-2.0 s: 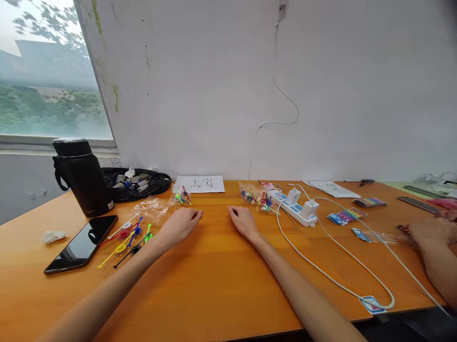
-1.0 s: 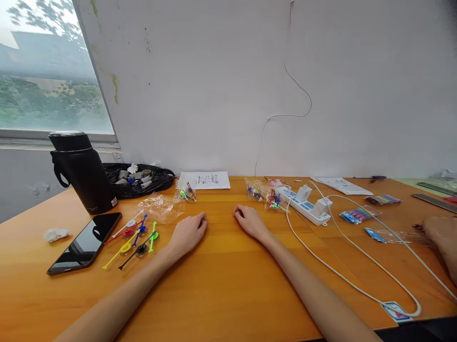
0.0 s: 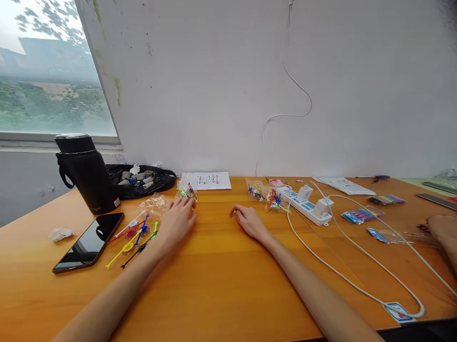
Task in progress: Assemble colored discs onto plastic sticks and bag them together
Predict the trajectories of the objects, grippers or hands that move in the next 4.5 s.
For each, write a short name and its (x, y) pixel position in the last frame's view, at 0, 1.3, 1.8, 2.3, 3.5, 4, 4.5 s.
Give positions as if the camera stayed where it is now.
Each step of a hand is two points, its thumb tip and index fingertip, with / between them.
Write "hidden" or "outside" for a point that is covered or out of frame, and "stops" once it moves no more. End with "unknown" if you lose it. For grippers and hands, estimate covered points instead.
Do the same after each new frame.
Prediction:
clear plastic bag: (156, 208) (212, 222) (214, 221) (224, 223) hidden hidden (208, 204)
black stick with disc: (139, 250) (139, 250) (139, 250) (139, 250) (139, 250) (142, 247) (176, 184)
left hand: (193, 211)/(195, 211) (100, 231)/(105, 233) (99, 224)/(104, 228) (220, 244)/(226, 202) unknown
right hand: (238, 211)/(231, 216) (228, 213)/(226, 208) (229, 211)/(229, 206) (227, 207)/(227, 203) (191, 208)/(182, 207) (158, 234)/(157, 234) (185, 178)/(183, 177)

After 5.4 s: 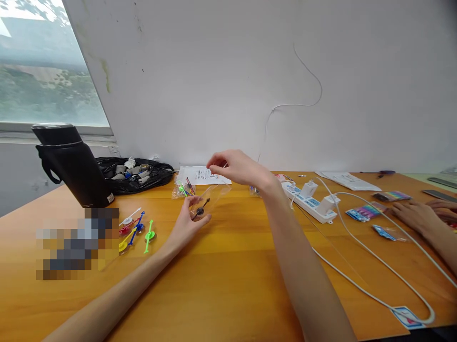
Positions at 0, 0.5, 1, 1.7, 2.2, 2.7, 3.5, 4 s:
clear plastic bag: (208, 202) (205, 207) (200, 213) (211, 198) (211, 199) (212, 202) (212, 202) hidden
green stick with disc: (150, 236) (150, 228) (166, 194) (216, 186) (205, 211) (205, 211) (206, 212) hidden
yellow stick with disc: (124, 245) (124, 245) (124, 245) (124, 245) (124, 245) (124, 245) (114, 261) (160, 193)
right hand: (213, 170)/(208, 173) (146, 246)/(147, 246) (172, 189)/(171, 195) (219, 163)/(227, 180) (212, 172)/(215, 188) (134, 245)/(130, 243) (128, 252)/(130, 253) (171, 189)/(170, 193)

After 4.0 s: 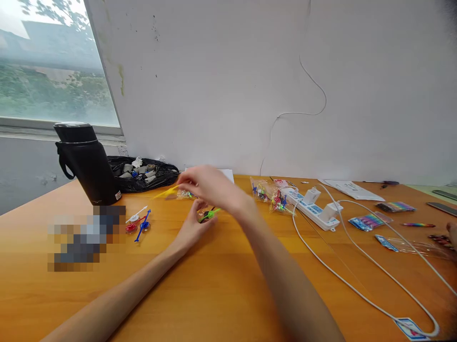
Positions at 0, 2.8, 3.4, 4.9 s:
yellow stick with disc: (169, 192) hidden hidden (212, 209)
blue stick with disc: (145, 225) (170, 201) (228, 182) (201, 215)
right hand: (181, 189)/(179, 193) (183, 190)/(173, 197) (242, 172)/(233, 176) (218, 180)/(209, 181)

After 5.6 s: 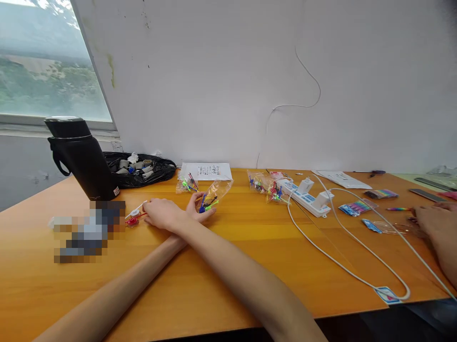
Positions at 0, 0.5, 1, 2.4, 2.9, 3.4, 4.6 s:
clear plastic bag: (215, 195) (218, 196) (218, 193) (207, 201) (218, 196) (222, 190) (216, 196)
red stick with disc: (133, 221) (201, 170) (224, 182) (210, 195) (215, 197) hidden (214, 196)
white stick with disc: (135, 212) (135, 212) (135, 212) (135, 212) (127, 218) hidden (227, 185)
right hand: (143, 220)/(144, 218) (214, 169)/(212, 172) (231, 176)/(228, 180) (193, 171)/(186, 174) (135, 221)/(122, 217) (156, 185)/(158, 188) (232, 178)/(227, 183)

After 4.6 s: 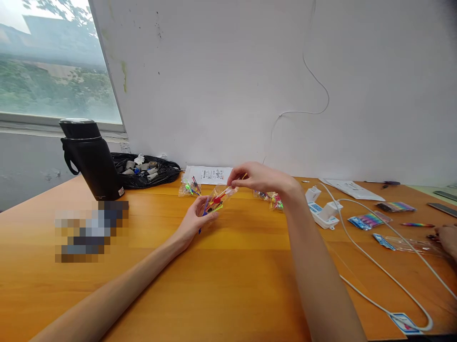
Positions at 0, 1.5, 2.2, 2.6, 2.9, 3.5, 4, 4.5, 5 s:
clear plastic bag: (218, 201) (225, 204) (216, 218) (219, 225) (218, 228) (211, 230) (210, 230) (210, 218) (238, 195)
green stick with disc: (216, 208) (223, 211) (214, 223) (219, 226) (216, 231) (209, 236) (209, 235) (208, 227) (235, 199)
yellow stick with disc: hidden hidden hidden (226, 224) (208, 228) (201, 230) (201, 230) (200, 222) hidden
blue stick with disc: (205, 213) (224, 214) (221, 226) (226, 233) (222, 239) (215, 245) (214, 244) (211, 223) hidden
red stick with disc: (216, 201) (223, 193) (217, 214) (213, 224) (212, 218) (208, 221) (208, 220) (203, 214) hidden
white stick with disc: (230, 191) hidden (216, 217) (224, 227) (221, 230) (215, 235) (216, 235) (214, 221) hidden
left hand: (219, 213)/(215, 199) (208, 200)/(214, 194) (216, 208)/(212, 202) (218, 207)/(220, 204) (215, 205)/(217, 202) (215, 206)/(213, 201) (211, 201)/(211, 199) (202, 193)/(204, 189) (200, 197)/(202, 198)
right hand: (235, 184)/(230, 189) (231, 179)/(224, 183) (227, 179)/(220, 170) (229, 201)/(224, 203) (232, 199)/(227, 200) (232, 201)/(225, 204) (225, 207)/(225, 197) (210, 227)/(211, 210) (238, 199)/(243, 193)

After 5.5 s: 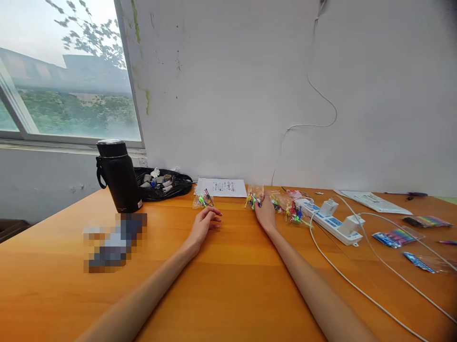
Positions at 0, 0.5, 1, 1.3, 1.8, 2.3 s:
clear bag of colored sticks: (204, 199) (204, 200) (213, 206) (220, 213) (226, 220) (229, 220)
left hand: (216, 212)/(218, 213) (204, 209)/(209, 203) (209, 213)/(210, 211) (218, 225)/(211, 212) (223, 230)/(221, 209) (227, 229)/(225, 213)
right hand: (257, 201)/(262, 191) (245, 214)/(241, 199) (243, 229)/(236, 221) (248, 221)/(242, 218) (249, 220)/(242, 216) (246, 222)/(240, 211)

